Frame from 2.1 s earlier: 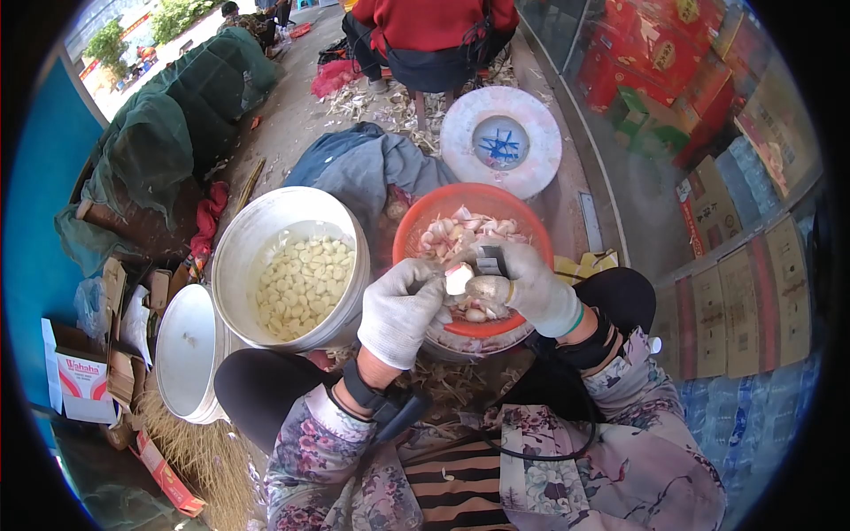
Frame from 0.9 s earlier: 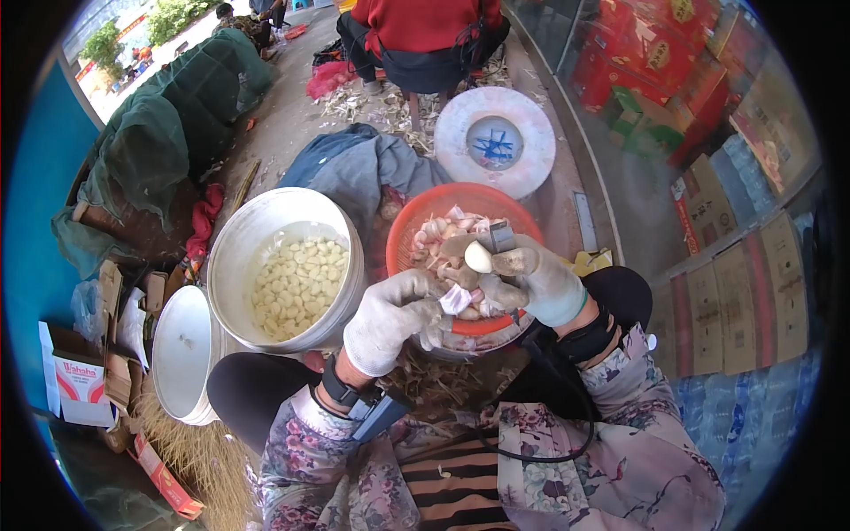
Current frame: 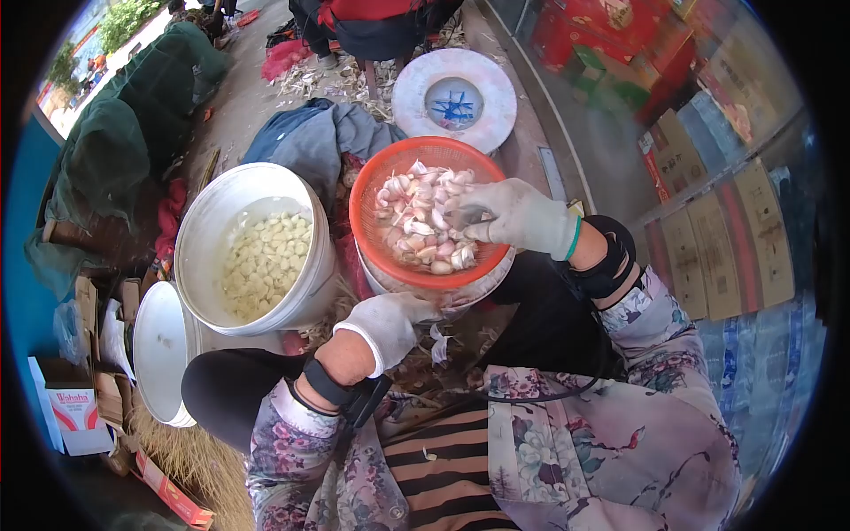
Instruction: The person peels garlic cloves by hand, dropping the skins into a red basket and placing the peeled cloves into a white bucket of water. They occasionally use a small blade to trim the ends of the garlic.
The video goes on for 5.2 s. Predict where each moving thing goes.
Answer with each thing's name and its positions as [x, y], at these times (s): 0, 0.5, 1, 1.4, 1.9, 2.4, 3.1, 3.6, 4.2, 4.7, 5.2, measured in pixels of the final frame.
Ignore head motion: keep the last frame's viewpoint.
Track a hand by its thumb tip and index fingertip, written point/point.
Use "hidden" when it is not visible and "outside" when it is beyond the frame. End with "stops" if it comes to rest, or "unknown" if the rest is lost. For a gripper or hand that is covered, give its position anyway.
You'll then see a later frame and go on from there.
flat grey metal blade: hidden hidden [451, 189] [471, 164] [449, 182] [456, 176] [448, 183] [451, 196] [447, 208] [445, 216] [462, 198]
slender garlic clove: hidden [455, 246] [424, 220] [444, 184] [433, 211] [426, 210] [420, 219] [413, 211] [413, 221] [411, 225] [422, 211]
small peeling knife: hidden hidden [399, 233] [399, 228] [400, 224] [401, 221] hidden hidden [380, 229] [383, 228] [386, 226]
left hand: [420, 324]/[437, 317] [416, 284]/[427, 271] [416, 233]/[415, 216] [403, 224]/[396, 205] [414, 221]/[417, 206] [405, 222]/[413, 212] [402, 221]/[409, 223] [396, 220]/[406, 220] [398, 224]/[401, 213] [392, 226]/[396, 224] [398, 221]/[405, 226]
right hand: [471, 236]/[462, 220] [467, 247]/[459, 229] [437, 212]/[428, 212] [450, 177]/[437, 178] [446, 202]/[427, 206] [440, 195]/[422, 195] [429, 209]/[417, 211] [420, 218]/[408, 203] [417, 231]/[415, 219] [418, 238]/[420, 225] [431, 216]/[420, 207]

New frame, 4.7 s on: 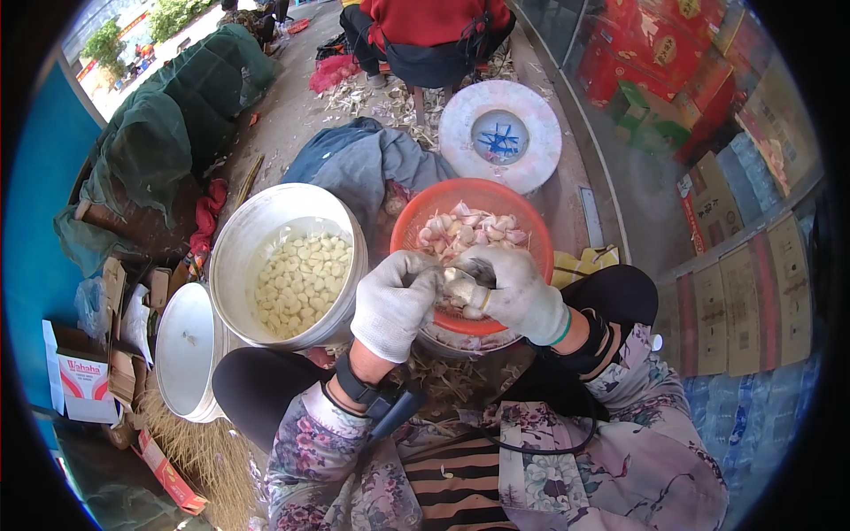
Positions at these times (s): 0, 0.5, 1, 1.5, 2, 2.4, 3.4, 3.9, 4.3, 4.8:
flat grey metal blade: [483, 272] [502, 257] [492, 258] [489, 260] [491, 241] [509, 242] [476, 203] [489, 217] stops
slender garlic clove: [450, 275] [462, 264] [458, 270] [443, 256] [459, 266] [481, 242] hidden hidden hidden hidden
tan-skinned garlic clove: hidden hidden hidden hidden hidden hidden hidden hidden [465, 269] [444, 268]
small peeling knife: [422, 276] [425, 274] [428, 273] [418, 271] [429, 282] [449, 332] hidden hidden hidden hidden
left hand: [431, 274]/[435, 272] [438, 273]/[444, 277] [437, 277]/[443, 281] [427, 272]/[434, 273] [432, 295]/[446, 285] [455, 351]/[463, 345] [446, 373]/[458, 367] [437, 377]/[444, 354] [428, 306]/[430, 300] [427, 273]/[438, 263]
right hand: [455, 289]/[459, 275] [470, 271]/[461, 260] [467, 275]/[456, 270] [458, 281]/[449, 241] [480, 257]/[452, 255] [505, 232]/[486, 247] [487, 212]/[482, 179] [478, 295]/[471, 284] [471, 275]/[473, 266] [457, 286]/[449, 270]

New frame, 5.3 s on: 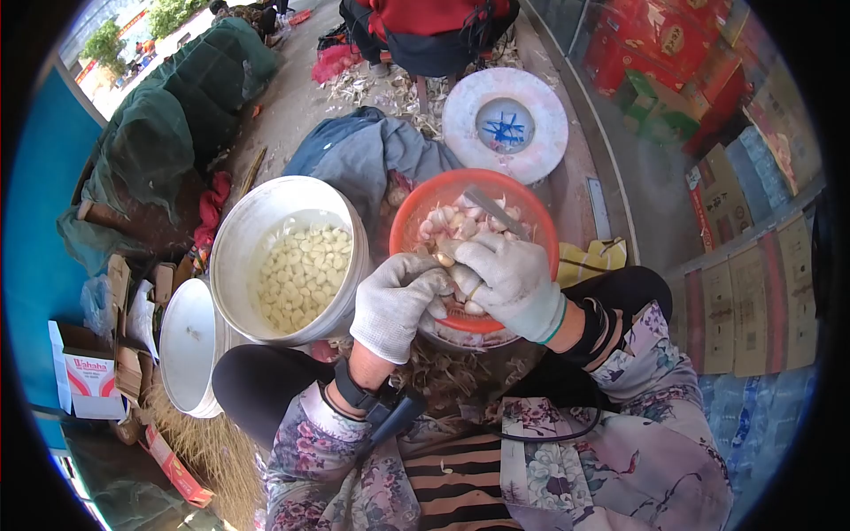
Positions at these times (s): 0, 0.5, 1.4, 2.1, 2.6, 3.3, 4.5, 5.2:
tan-skinned garlic clove: [446, 254] [436, 269] [439, 265] [437, 275] [447, 267] [447, 266] [444, 288] [465, 256]
left hand: [436, 272]/[440, 269] [426, 277]/[430, 282] [422, 272]/[427, 271] [420, 277]/[429, 282] [405, 268]/[415, 271] [432, 297]/[428, 282] [419, 308]/[417, 285] [421, 312]/[422, 304]
right hand: [461, 270]/[457, 255] [449, 285]/[441, 265] [454, 263]/[440, 258] [451, 273]/[440, 275] [446, 280]/[430, 265] [452, 270]/[430, 264] [450, 288]/[425, 248] [468, 266]/[452, 243]

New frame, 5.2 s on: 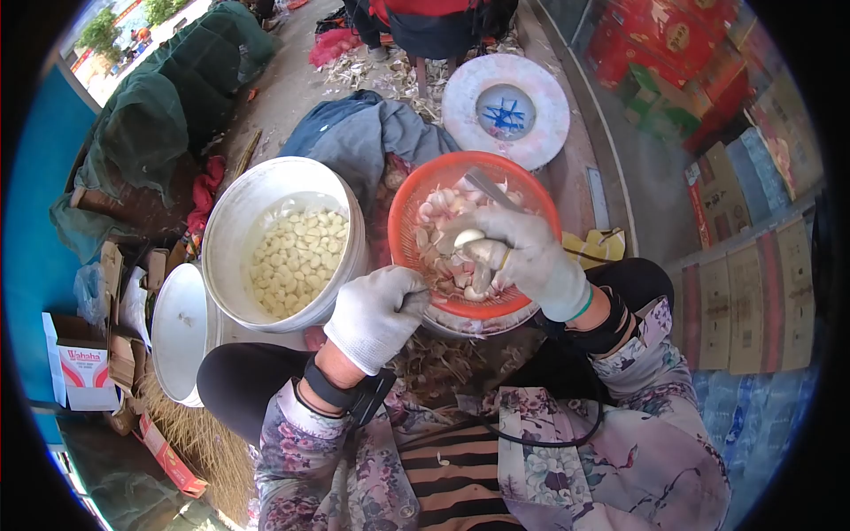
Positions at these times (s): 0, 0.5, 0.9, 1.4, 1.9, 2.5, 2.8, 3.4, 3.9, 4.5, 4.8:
brownish garlic clove: hidden hidden hidden [456, 262] [448, 272] [438, 263] [455, 235] [441, 263] [431, 265] [448, 267] [444, 277]
left hand: [421, 297]/[422, 288] [427, 328]/[425, 308] [423, 316]/[423, 302] [428, 281]/[438, 262] [425, 276]/[434, 271] [420, 268]/[427, 265] [397, 261]/[404, 260] [416, 268]/[424, 273] [409, 258]/[415, 266] [389, 257]/[396, 263] [414, 287]/[423, 277]
right hand: [473, 249]/[456, 224] [468, 260]/[462, 246] [465, 262]/[461, 250] [463, 249]/[452, 255] [458, 261]/[446, 269] [445, 263]/[433, 242] [471, 236]/[455, 233] [445, 270]/[444, 254] [445, 268]/[436, 258] [451, 278]/[438, 264] [450, 268]/[438, 257]

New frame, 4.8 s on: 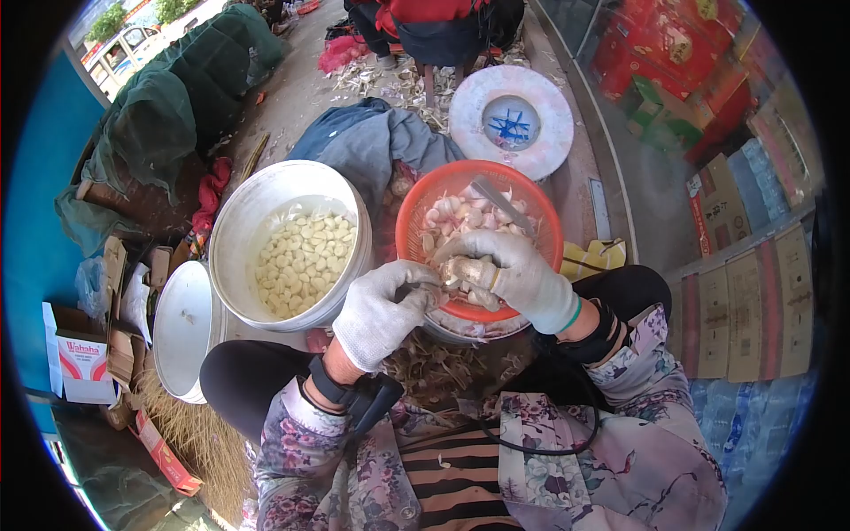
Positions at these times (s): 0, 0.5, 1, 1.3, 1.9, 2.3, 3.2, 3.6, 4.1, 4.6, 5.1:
brownish garlic clove: [450, 279] [446, 275] [447, 285] [452, 279] [505, 245] hidden hidden hidden hidden hidden hidden
pink-skinned garlic clove: hidden hidden hidden hidden hidden hidden [452, 270] [453, 266] [448, 268] [454, 252] [445, 258]
left hand: [421, 287]/[430, 278] [424, 279]/[427, 279] [420, 278]/[428, 279] [421, 279]/[430, 275] [406, 350]/[411, 333] [402, 314]/[411, 302] [444, 282]/[447, 275] [441, 279]/[446, 276] [434, 277]/[438, 278] [415, 267]/[423, 268] [426, 274]/[434, 274]
right hand: [456, 269]/[445, 259] [452, 280]/[444, 272] [450, 294]/[447, 277] [447, 296]/[445, 281] [502, 217]/[481, 232] [464, 285]/[446, 271] [466, 261]/[447, 256] [466, 253]/[452, 261] [460, 258]/[451, 268] [468, 246]/[451, 241] [454, 263]/[441, 252]

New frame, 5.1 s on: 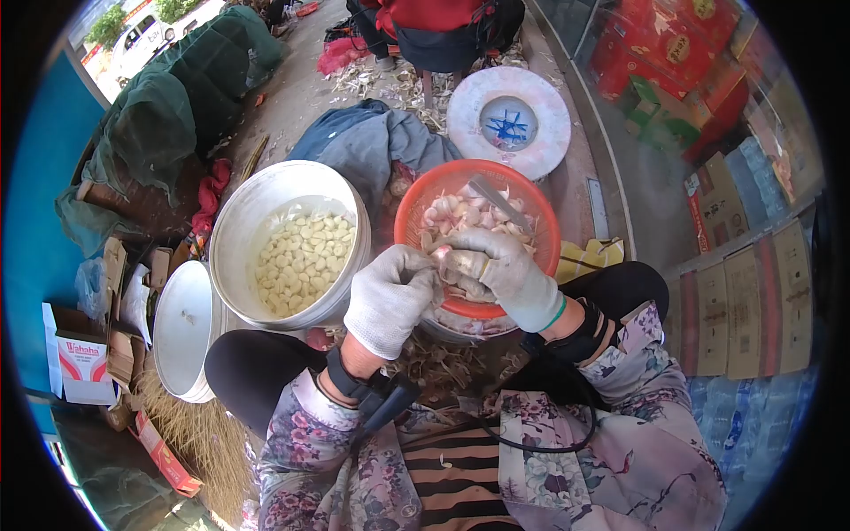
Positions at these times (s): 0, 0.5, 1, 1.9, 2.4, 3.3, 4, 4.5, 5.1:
brownish garlic clove: hidden [486, 262] [476, 277] [493, 263] [489, 264] [483, 269] hidden hidden [461, 226]
pink-skinned garlic clove: [442, 255] [442, 260] [446, 272] [450, 265] [446, 271] [445, 271] [440, 271] [442, 282] [448, 216]
left hand: [424, 270]/[431, 270] [416, 265]/[416, 250] [433, 279]/[436, 266] [429, 272]/[434, 271] [430, 271]/[436, 275] [411, 266]/[418, 267] [409, 275]/[424, 276] [411, 281]/[424, 279] [459, 371]/[462, 360]
right hand: [452, 260]/[438, 249] [452, 273]/[447, 247] [454, 283]/[452, 264] [461, 275]/[450, 260] [457, 274]/[443, 269] [451, 282]/[440, 267] [452, 270]/[444, 273] [450, 287]/[439, 275] [461, 177]/[429, 190]

